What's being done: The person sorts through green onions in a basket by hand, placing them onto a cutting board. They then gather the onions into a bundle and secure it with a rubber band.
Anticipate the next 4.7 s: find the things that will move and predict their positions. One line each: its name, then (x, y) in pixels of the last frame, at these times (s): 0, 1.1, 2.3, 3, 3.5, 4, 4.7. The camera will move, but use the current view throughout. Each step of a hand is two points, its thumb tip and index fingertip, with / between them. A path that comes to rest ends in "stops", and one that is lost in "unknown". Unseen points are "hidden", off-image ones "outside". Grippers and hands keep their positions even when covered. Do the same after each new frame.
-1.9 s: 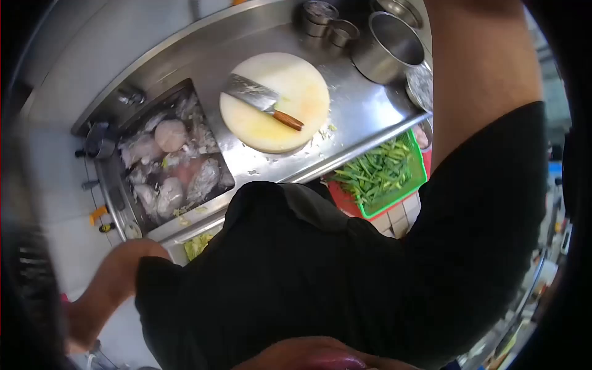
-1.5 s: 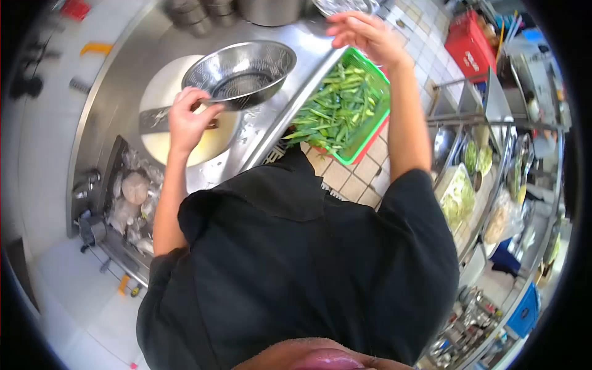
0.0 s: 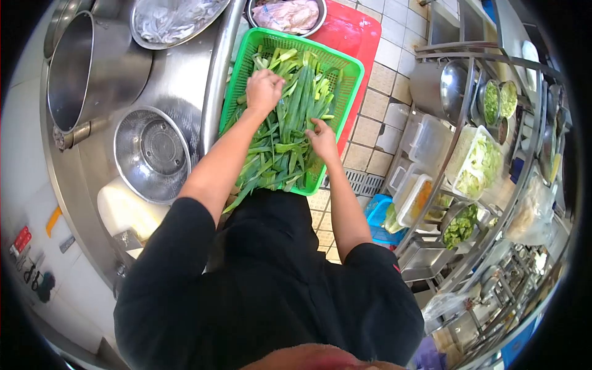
thin green onion stalk: hidden hidden (323, 125) (314, 115) (340, 113) (344, 126) (342, 125)
bunch of green onions: hidden hidden hidden (291, 86) (286, 73) (288, 84) (271, 93)
left hand: (281, 81)/(279, 77) (141, 328)/(137, 327) (208, 244)/(206, 224) (313, 90)/(297, 74) (291, 72)/(288, 62) (302, 79)/(294, 73) (288, 89)/(284, 85)
right hand: (308, 133)/(313, 120) (264, 142)/(264, 128) (322, 128)/(323, 125) (318, 136)/(312, 117) (342, 121)/(343, 120) (350, 128)/(355, 120) (349, 133)/(347, 117)

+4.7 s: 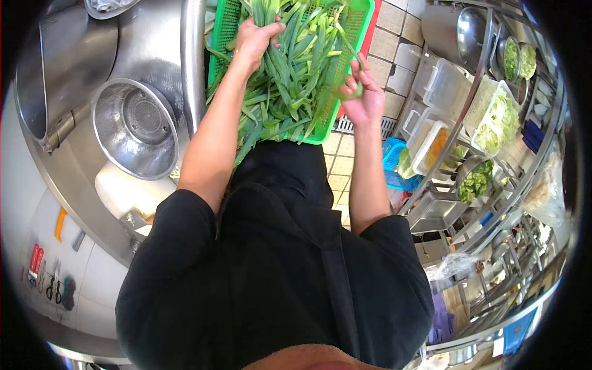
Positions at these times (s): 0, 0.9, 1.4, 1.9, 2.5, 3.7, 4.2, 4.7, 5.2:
wood-handled cleaver: (136, 220) (136, 220) (136, 220) (136, 220) (117, 201) stops
thin green onion stalk: (354, 65) (362, 137) (359, 92) (142, 240) (114, 199) hidden hidden hidden hidden
bunch of green onions: (264, 32) (305, 66) (126, 261) (152, 321) (129, 257) (153, 218) stops
left hand: (284, 26)/(279, 22) (314, 71)/(306, 51) (152, 304)/(121, 285) (142, 344)/(128, 341) (141, 281)/(128, 274) (259, 270)/(250, 269) (225, 233)/(220, 217) (264, 33)/(259, 32) (276, 10)/(266, 8)
right hand: (363, 74)/(360, 55) (361, 131)/(359, 132) (354, 88)/(350, 86) (160, 252)/(156, 238) (113, 200)/(105, 190) (203, 269)/(199, 263) (277, 139)/(278, 133) (297, 11)/(308, 13) (297, 4)/(306, 8)

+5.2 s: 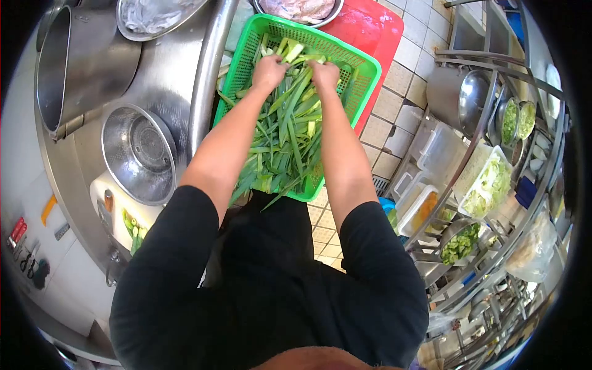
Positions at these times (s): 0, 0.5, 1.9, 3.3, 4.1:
bunch of green onions: (305, 79) (316, 94) (317, 134) (337, 122) (246, 111)
short green onion stalk: hidden hidden (287, 87) (189, 281) (203, 243)
left hand: (288, 66)/(280, 62) (312, 88)/(309, 84) (279, 98)/(278, 95) (185, 284)/(184, 282) (207, 248)/(203, 239)
right hand: (309, 62)/(317, 67) (322, 72)/(323, 70) (312, 128)/(311, 126) (392, 81)/(391, 80) (263, 108)/(269, 100)

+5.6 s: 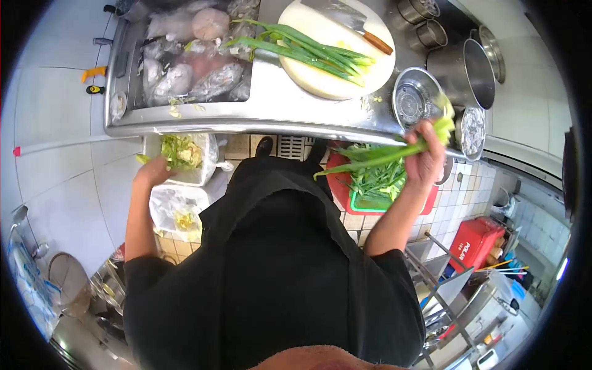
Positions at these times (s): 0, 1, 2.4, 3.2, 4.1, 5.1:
bunch of green onions: (310, 52) (310, 52) (310, 52) (310, 52) (308, 46) (315, 38)
bunch of green onions: (393, 153) (322, 59) (307, 59) (307, 59) (311, 58) (233, 77)
broad green onion leaf: hidden (323, 97) (324, 89) (345, 87) (389, 145) (198, 145)
left hand: (182, 167)/(175, 146) (330, 76)/(337, 45) (316, 101)/(326, 92) (339, 92)/(337, 84) (367, 71)/(374, 48) (272, 150)/(268, 127)
right hand: (426, 125)/(429, 119) (381, 123)/(381, 120) (336, 112)/(334, 105) (352, 94)/(355, 98) (394, 140)/(388, 148) (193, 134)/(198, 142)

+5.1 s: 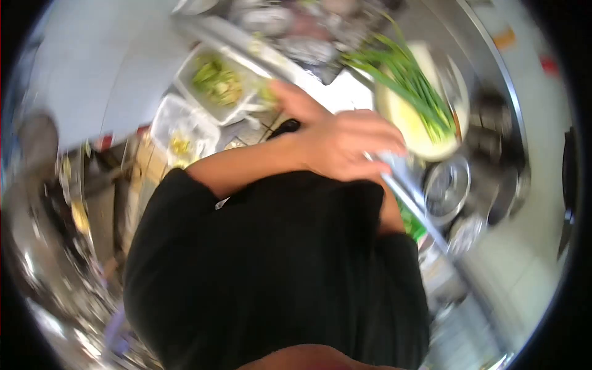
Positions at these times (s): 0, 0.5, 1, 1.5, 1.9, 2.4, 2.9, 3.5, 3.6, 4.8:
bunch of green onions: hidden hidden (394, 231) (388, 244) (391, 250) (384, 234) (395, 220) (391, 248) (391, 247) (388, 242)
short green onion stalk: hidden hidden hidden hidden hidden (396, 204) (398, 204) (395, 210) (397, 212) (383, 238)
left hand: (385, 170)/(400, 153) (354, 161)/(360, 160) (388, 228)/(390, 225) (400, 230)/(401, 227) (399, 247)/(398, 242) (389, 210)/(390, 207) (396, 212)/(388, 205) (390, 213)/(391, 207) (393, 213)/(396, 206) (383, 236)/(384, 232)
right hand: (275, 82)/(269, 91) (388, 193)/(383, 186) (396, 233)/(391, 235) (393, 244)/(394, 241) (395, 252)/(397, 244) (393, 229)/(387, 229) (398, 216)/(396, 220) (394, 244)/(395, 243) (393, 244)/(394, 242) (397, 238)/(393, 234)

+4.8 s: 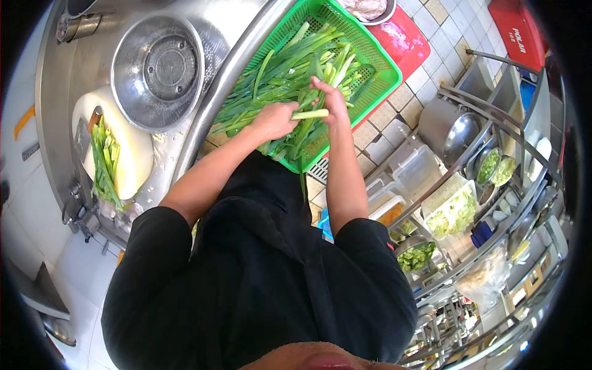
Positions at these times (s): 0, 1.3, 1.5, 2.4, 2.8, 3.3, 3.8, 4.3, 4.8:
bunch of green onions: (326, 92) (331, 121) (325, 131) (307, 132) (121, 218) (121, 182) (121, 173) (110, 160) (107, 168)
short green onion stalk: (305, 115) (246, 96) (278, 99) (227, 138) (158, 252) (196, 259) hidden hidden hidden
left hand: (297, 121)/(294, 113) (263, 111)/(261, 113) (268, 109)/(265, 105) (227, 154)/(226, 145) (166, 264)/(165, 255) (202, 269)/(203, 267) (182, 258)/(181, 256) (118, 172)/(101, 163) (117, 190)/(101, 174)
right hand: (316, 77)/(313, 79) (353, 108)/(349, 105) (332, 113)/(334, 113) (302, 104)/(301, 107) (87, 189)/(91, 195) (101, 172)/(109, 166) (112, 165)/(119, 160) (114, 182)/(127, 175) (319, 114)/(318, 114)

